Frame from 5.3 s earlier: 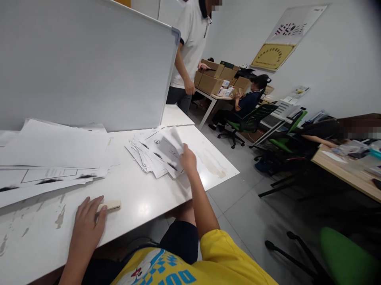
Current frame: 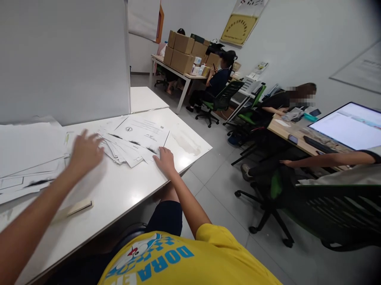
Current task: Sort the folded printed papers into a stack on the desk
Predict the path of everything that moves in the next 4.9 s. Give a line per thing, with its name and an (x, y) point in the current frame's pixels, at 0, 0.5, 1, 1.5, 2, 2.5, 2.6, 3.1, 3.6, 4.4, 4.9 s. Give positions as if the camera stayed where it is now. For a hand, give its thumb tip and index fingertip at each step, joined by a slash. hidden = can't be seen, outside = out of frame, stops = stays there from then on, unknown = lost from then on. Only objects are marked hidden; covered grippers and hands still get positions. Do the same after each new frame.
certificate sheets with round seal and black smudges: (142, 134) (142, 134) (141, 141) (132, 166) (132, 167) (127, 169) (120, 164) (110, 165) (137, 182) (141, 196) (150, 191)
left hand: (101, 145)/(99, 141) (140, 162)/(134, 151) (139, 160)/(132, 150) (128, 180)/(125, 178) (122, 179)/(119, 180) (102, 191)/(97, 182) (99, 190)/(94, 183) (98, 193)/(94, 185) (84, 190)/(87, 178) (81, 216)/(88, 199) (78, 218)/(85, 200)
right hand: (154, 156)/(158, 148) (150, 159)/(154, 153) (150, 166)/(146, 166) (157, 170)/(155, 164) (156, 180)/(155, 168) (161, 163)/(163, 156) (159, 166)/(161, 160) (159, 181)/(154, 176) (144, 198)/(150, 180) (138, 212)/(150, 196) (139, 201)/(153, 183)

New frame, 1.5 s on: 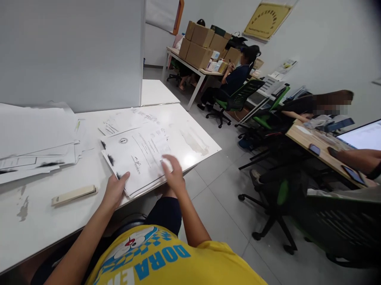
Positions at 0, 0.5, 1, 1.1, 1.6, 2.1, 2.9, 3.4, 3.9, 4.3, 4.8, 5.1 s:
certificate sheets with round seal and black smudges: (137, 158) (137, 158) (131, 160) (125, 153) (115, 153) (141, 173) (144, 188) (153, 183) (77, 166) outside stops
folded printed paper with oval stamp: hidden hidden hidden hidden hidden hidden (122, 153) (122, 153) (122, 153) (122, 153) (150, 154) (158, 153)
left hand: (132, 170)/(129, 168) (126, 168)/(123, 169) (106, 178)/(102, 169) (103, 177)/(99, 170) (102, 180)/(99, 171) (89, 175)/(93, 164) (85, 199)/(93, 184) (83, 200)/(90, 185) (77, 204)/(84, 196) (76, 201)/(82, 194) (79, 199)/(81, 185) (78, 198)/(80, 185)
right hand: (161, 164)/(160, 158) (160, 173)/(159, 162) (166, 158)/(169, 151) (163, 160)/(166, 154) (162, 175)/(157, 170) (145, 190)/(153, 173) (139, 202)/(152, 189) (140, 192)/(156, 176) unknown

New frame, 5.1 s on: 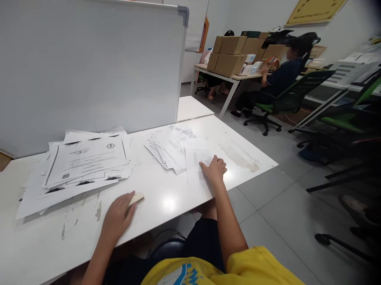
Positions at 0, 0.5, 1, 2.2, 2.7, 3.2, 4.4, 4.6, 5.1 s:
folded printed paper with oval stamp: (201, 167) (203, 182) (203, 197) (184, 188) (182, 193) (178, 192) (172, 201) stops
left hand: (134, 205)/(135, 193) (132, 205)/(133, 191) (179, 217)/(195, 203) (168, 204)/(169, 196) (157, 205)/(157, 201) (142, 205)/(140, 194) (138, 203)/(139, 197) stops
right hand: (202, 162)/(215, 157) (207, 178)/(215, 171) (215, 197)/(219, 192) (199, 185)/(197, 180) (199, 185)/(198, 185) (198, 192)/(196, 189) (195, 198)/(194, 198) (195, 198)/(194, 197) (197, 197)/(193, 194)

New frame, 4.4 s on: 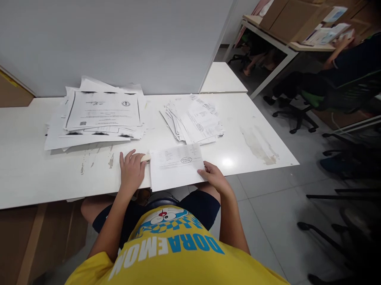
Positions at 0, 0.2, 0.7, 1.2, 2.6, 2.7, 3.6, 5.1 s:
folded printed paper with oval stamp: (177, 166) (176, 166) (179, 165) (174, 163) (177, 161) (177, 162) (176, 162) (114, 109)
folded printed paper with oval stamp: (201, 120) (201, 120) (201, 120) (201, 120) (201, 120) (201, 120) (201, 120) (197, 133)
right hand: (198, 169)/(197, 169) (198, 169)/(196, 168) (200, 169)/(197, 166) (196, 167)/(193, 164) (199, 165)/(197, 163) (199, 165)/(197, 163) (199, 164)/(197, 161) (210, 146)/(210, 139)

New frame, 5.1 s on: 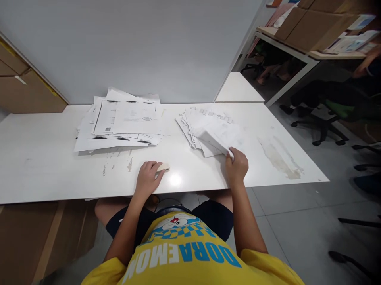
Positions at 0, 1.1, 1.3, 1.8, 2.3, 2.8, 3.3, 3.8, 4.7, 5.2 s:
folded printed paper with oval stamp: (213, 141) (206, 175) (204, 169) (213, 171) (203, 173) (196, 178) (193, 176) (192, 175) (123, 112) (123, 112)
left hand: (162, 170)/(163, 164) (189, 162)/(188, 156) (192, 165)/(190, 159) (187, 176)/(187, 167) (175, 173)/(177, 157) (163, 178)/(168, 163) (160, 176)/(168, 166) (157, 174)/(168, 167) (105, 124)/(85, 119) (110, 137)/(101, 129)
right hand: (228, 155)/(227, 148) (221, 196)/(216, 185) (209, 193)/(211, 175) (236, 171)/(240, 164) (223, 171)/(220, 166) (217, 178)/(214, 173) (215, 177)/(212, 171) (216, 174)/(213, 168) (186, 130)/(194, 120) (209, 127)/(215, 119)

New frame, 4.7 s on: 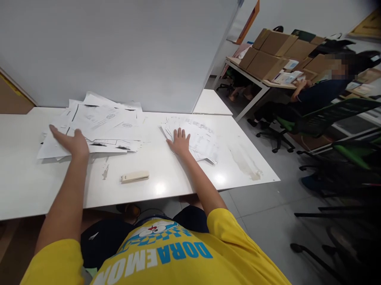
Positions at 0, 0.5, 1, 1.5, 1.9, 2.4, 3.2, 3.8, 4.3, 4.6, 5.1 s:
folded printed paper with tables: (199, 142) (199, 142) (199, 142) (213, 142) (212, 140) (211, 142) (193, 143) (169, 169) (183, 169) (181, 176) (177, 179)
left hand: (81, 130)/(57, 124) (85, 144)/(75, 134) (93, 144)/(92, 134) (94, 143)/(94, 133) (95, 142)/(97, 133) (94, 143)/(98, 135) (140, 151)/(140, 144) (151, 169)/(149, 162) (155, 167)/(155, 165) (147, 172)/(141, 161) (135, 182)/(140, 167)
right hand: (167, 139)/(175, 129) (187, 136)/(192, 129) (192, 142)/(202, 135) (197, 136)/(198, 139) (195, 139)/(198, 136) (189, 139)/(197, 137) (186, 147)/(181, 142) (187, 162)/(185, 154) (204, 164)/(191, 163) (195, 173)/(191, 173) (195, 180)/(193, 181)

